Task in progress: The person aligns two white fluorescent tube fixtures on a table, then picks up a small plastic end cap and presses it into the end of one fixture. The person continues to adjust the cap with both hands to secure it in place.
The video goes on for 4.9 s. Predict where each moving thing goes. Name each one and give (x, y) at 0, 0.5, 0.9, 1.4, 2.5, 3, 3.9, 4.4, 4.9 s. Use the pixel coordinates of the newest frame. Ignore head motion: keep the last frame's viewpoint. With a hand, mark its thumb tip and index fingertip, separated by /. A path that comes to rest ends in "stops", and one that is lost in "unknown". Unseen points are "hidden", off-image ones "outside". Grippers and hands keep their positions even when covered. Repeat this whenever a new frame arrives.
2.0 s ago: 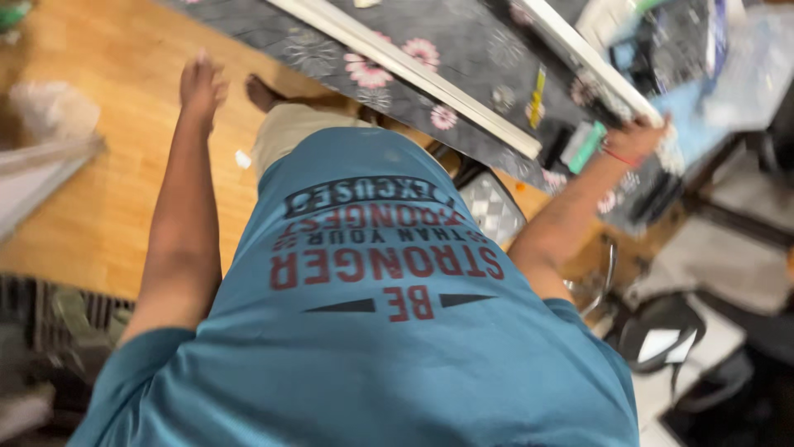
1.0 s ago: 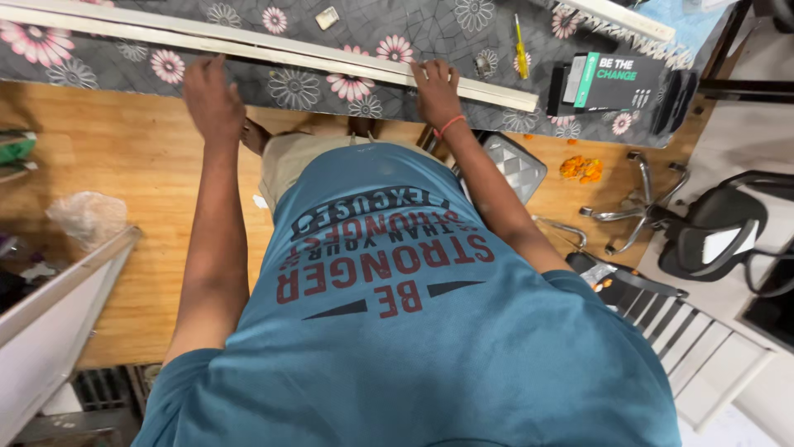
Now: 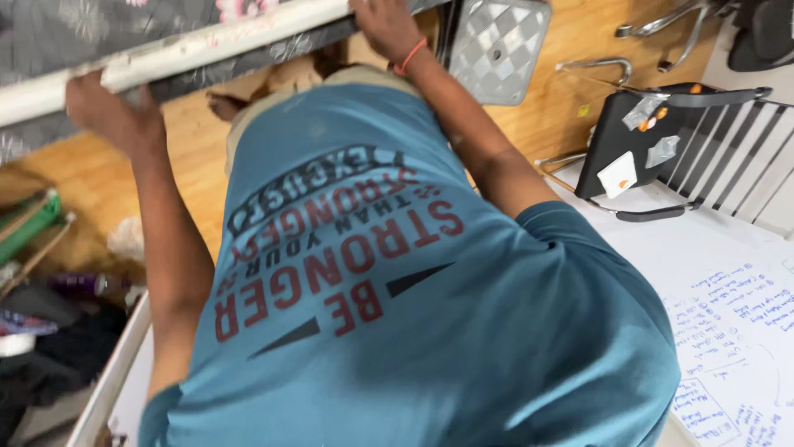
left hand: (148, 101)/(104, 73) (245, 193)/(228, 194) (235, 197)/(220, 196) (135, 136)/(141, 138) (125, 285)/(100, 235) (101, 297)/(83, 275) (107, 291)/(69, 268) (95, 298)/(34, 276) (94, 304)/(27, 277)
right hand: (361, 19)/(358, 14) (430, 86)/(429, 62) (426, 178)/(434, 167) (360, 178)/(373, 173) (272, 264)/(229, 227) (289, 251)/(256, 218) (281, 263)/(250, 221) (267, 261)/(238, 224) (274, 255)/(246, 226)

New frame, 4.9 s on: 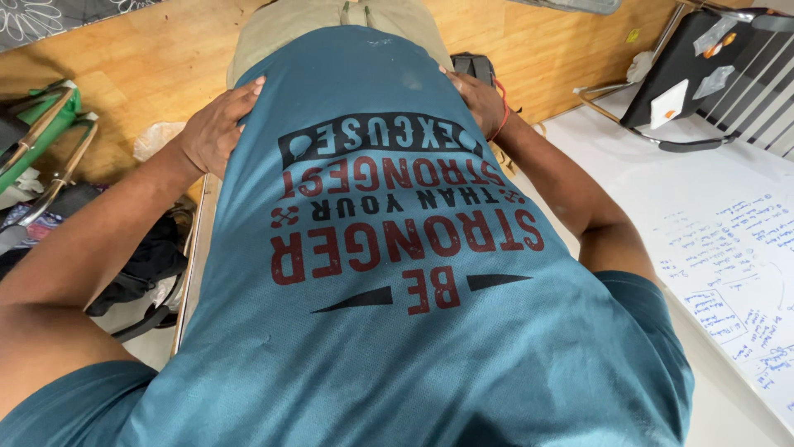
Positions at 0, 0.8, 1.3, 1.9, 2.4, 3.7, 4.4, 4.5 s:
left hand: (272, 168)/(253, 121) (255, 157)/(252, 107) (256, 133)/(262, 91) (263, 132)/(270, 93) (271, 142)/(272, 111) (278, 138)/(283, 97) (373, 67)/(385, 36) (392, 59)/(402, 22)
right hand: (434, 135)/(432, 95) (430, 119)/(425, 80) (424, 111)/(417, 71) (433, 92)/(419, 48) unknown

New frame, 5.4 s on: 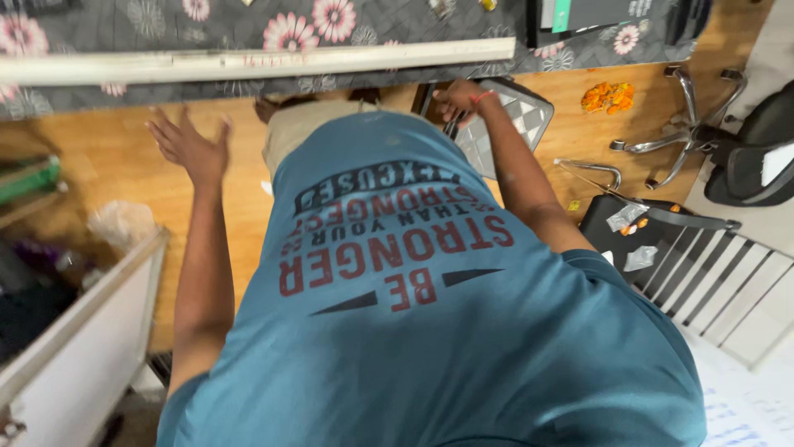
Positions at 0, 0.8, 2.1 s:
left hand: (232, 121)/(188, 106) (245, 85)/(225, 91) (247, 93)/(209, 103)

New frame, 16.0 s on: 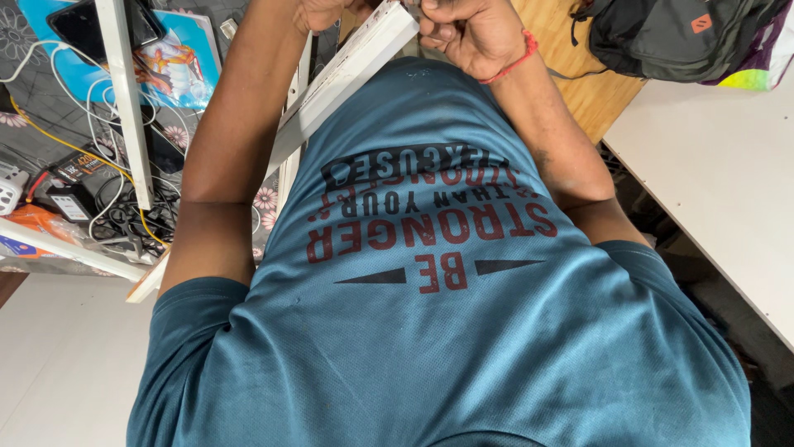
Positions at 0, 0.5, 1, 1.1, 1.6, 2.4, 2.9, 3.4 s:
right hand: (432, 3)/(430, 6) outside/(444, 3) (434, 5)/(435, 13) (433, 5)/(436, 14) (435, 4)/(441, 15) outside/(434, 10) outside/(429, 2) outside

